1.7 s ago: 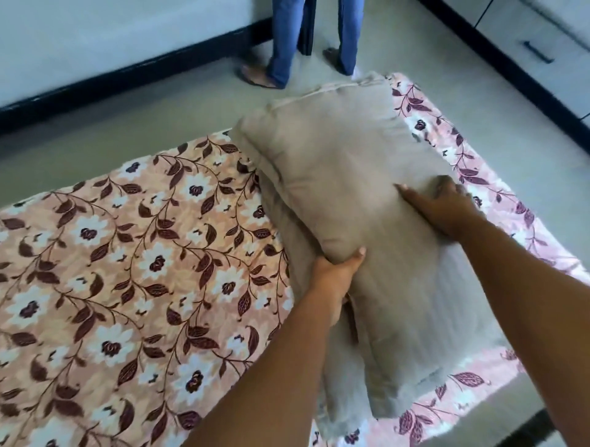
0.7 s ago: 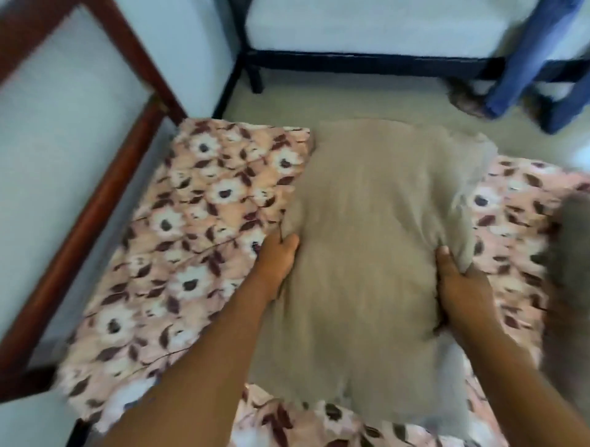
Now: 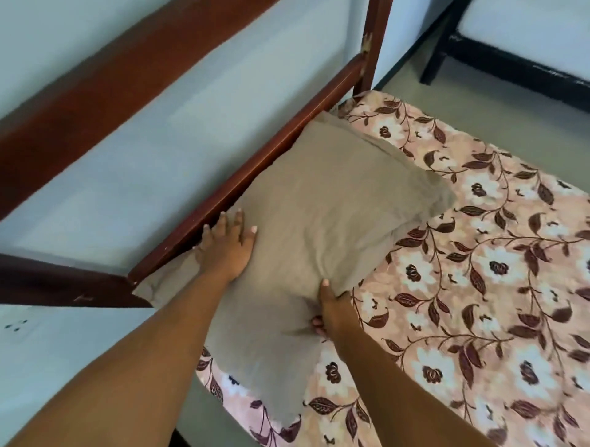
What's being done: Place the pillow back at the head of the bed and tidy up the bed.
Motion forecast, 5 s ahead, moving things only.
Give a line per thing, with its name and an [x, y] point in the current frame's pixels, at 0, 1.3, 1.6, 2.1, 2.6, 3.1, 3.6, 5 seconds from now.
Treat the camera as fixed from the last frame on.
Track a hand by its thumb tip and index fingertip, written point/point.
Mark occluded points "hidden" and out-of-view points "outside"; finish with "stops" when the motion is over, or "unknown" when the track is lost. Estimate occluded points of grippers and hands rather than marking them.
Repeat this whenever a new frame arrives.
taupe pillow with flanged edge: [290, 240] hidden hidden hidden [262, 345] stops
taupe pillow with faint stripes: hidden outside outside outside outside [361, 212] [334, 219] [471, 246]
left hand: [252, 227]/[237, 210] outside outside outside outside [299, 147]/[278, 105] [315, 241]/[288, 198] unknown
right hand: [325, 282]/[329, 298] outside outside outside outside [489, 202]/[488, 201] [373, 286]/[410, 247] unknown

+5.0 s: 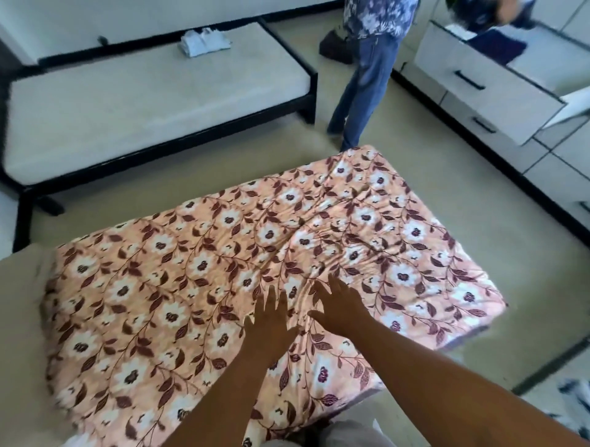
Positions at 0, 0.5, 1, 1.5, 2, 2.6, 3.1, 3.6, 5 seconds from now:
pink floral bedsheet: [240, 290] [240, 290] [240, 290] [240, 290] [240, 290] [240, 290] [240, 290] [240, 290] [337, 254]
left hand: [300, 325]/[280, 291] [342, 303]/[320, 272] [432, 281]/[400, 264] [452, 281]/[417, 268] [467, 248]/[433, 248] [525, 264]/[500, 282] [534, 263]/[513, 283] [499, 256]/[481, 273] [488, 312]/[491, 312]
right hand: [309, 311]/[318, 279] [357, 290]/[360, 263] [441, 267]/[432, 245] [457, 263]/[443, 243] [471, 229]/[447, 218] [494, 232]/[464, 228] [496, 213]/[468, 210] [439, 203]/[422, 207] [424, 215]/[404, 222]

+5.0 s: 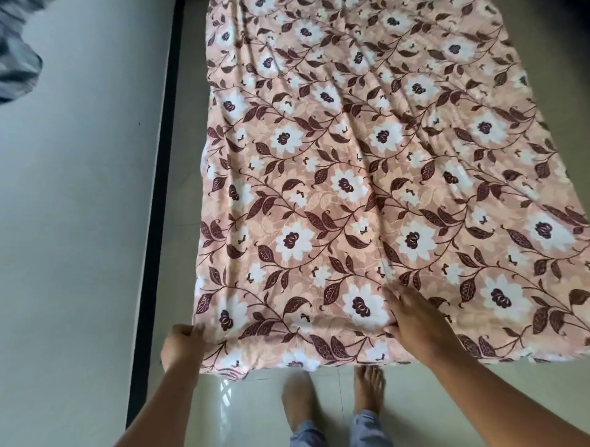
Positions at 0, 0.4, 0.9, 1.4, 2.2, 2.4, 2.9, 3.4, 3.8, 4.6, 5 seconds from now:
pink floral bedsheet: [355, 115] [344, 111] [341, 109] [347, 111] [341, 118] [339, 111] [353, 97] [408, 94] [460, 88] [485, 87] [446, 100]
left hand: [199, 327]/[197, 335] [177, 358]/[183, 367] [184, 335]/[187, 345] [185, 330]/[179, 346] [202, 357]/[212, 380] [194, 364]/[203, 371] [199, 361]/[177, 371] [487, 296]/[442, 270] outside/[561, 270] [589, 316]/[548, 270] [562, 323]/[536, 296]
right hand: [397, 348]/[392, 301] [363, 329]/[371, 277] [361, 340]/[367, 281] [354, 355]/[361, 287] [333, 387]/[348, 312] [334, 385]/[346, 313] [352, 357]/[365, 303] [566, 294]/[580, 291] outside outside outside

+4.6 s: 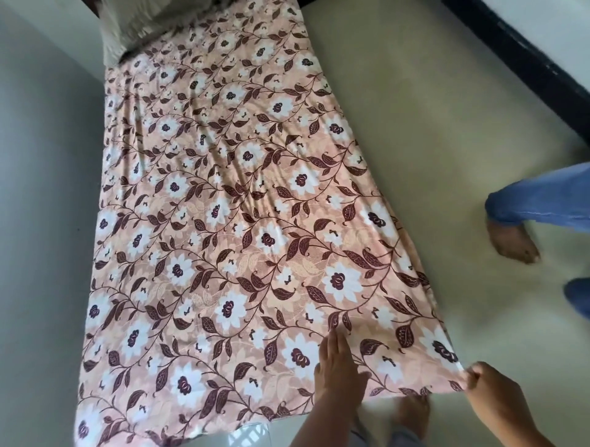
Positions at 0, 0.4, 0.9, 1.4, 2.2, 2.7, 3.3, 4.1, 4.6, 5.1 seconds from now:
pink floral bedsheet: [203, 189] [205, 194] [204, 199] [216, 170] [216, 170] [216, 170] [216, 170] [234, 148] stops
left hand: [366, 364]/[332, 321] [354, 371]/[340, 344] [346, 374]/[348, 369] [329, 356]/[327, 354] [275, 201]/[239, 203] [352, 97]/[322, 116] [337, 80]/[328, 99] [333, 109]/[333, 108] [330, 120]/[336, 119] [344, 120]/[351, 120]
right hand: [472, 380]/[470, 386] [426, 343]/[437, 345] [429, 340]/[440, 349] [391, 325]/[399, 313] [312, 145]/[316, 129] [359, 35]/[369, 42] [318, 31]/[324, 37] [307, 59]/[314, 60] [307, 56]/[316, 56] [319, 49]/[327, 51]

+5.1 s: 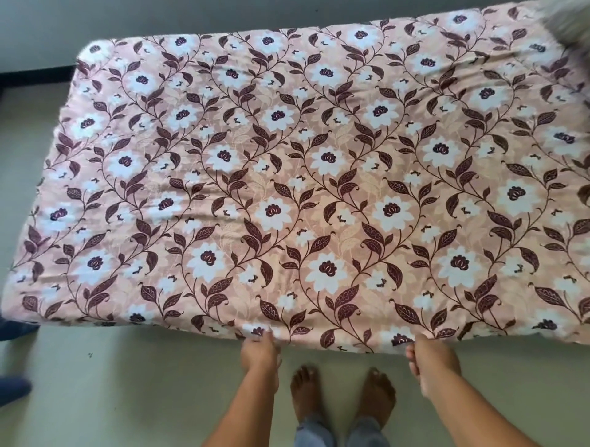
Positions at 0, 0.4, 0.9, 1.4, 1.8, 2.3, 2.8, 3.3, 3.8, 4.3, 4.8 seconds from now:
pink floral bedsheet: [318, 180] [323, 171] [320, 173] [320, 173] [337, 180] [396, 183] [451, 185] [512, 189] [520, 197] [528, 203] [528, 203]
left hand: [266, 330]/[268, 340] [209, 307]/[216, 318] [226, 305]/[191, 295] [240, 315]/[199, 314] [432, 346]/[428, 316] [487, 324]/[485, 324] [571, 333]/[567, 313] outside outside outside [524, 329]/[558, 286]
right hand: [419, 341]/[411, 353] [318, 316]/[320, 278] [320, 329]/[318, 280] [344, 335]/[351, 290] [503, 338]/[518, 322] outside/[587, 340] outside outside unknown

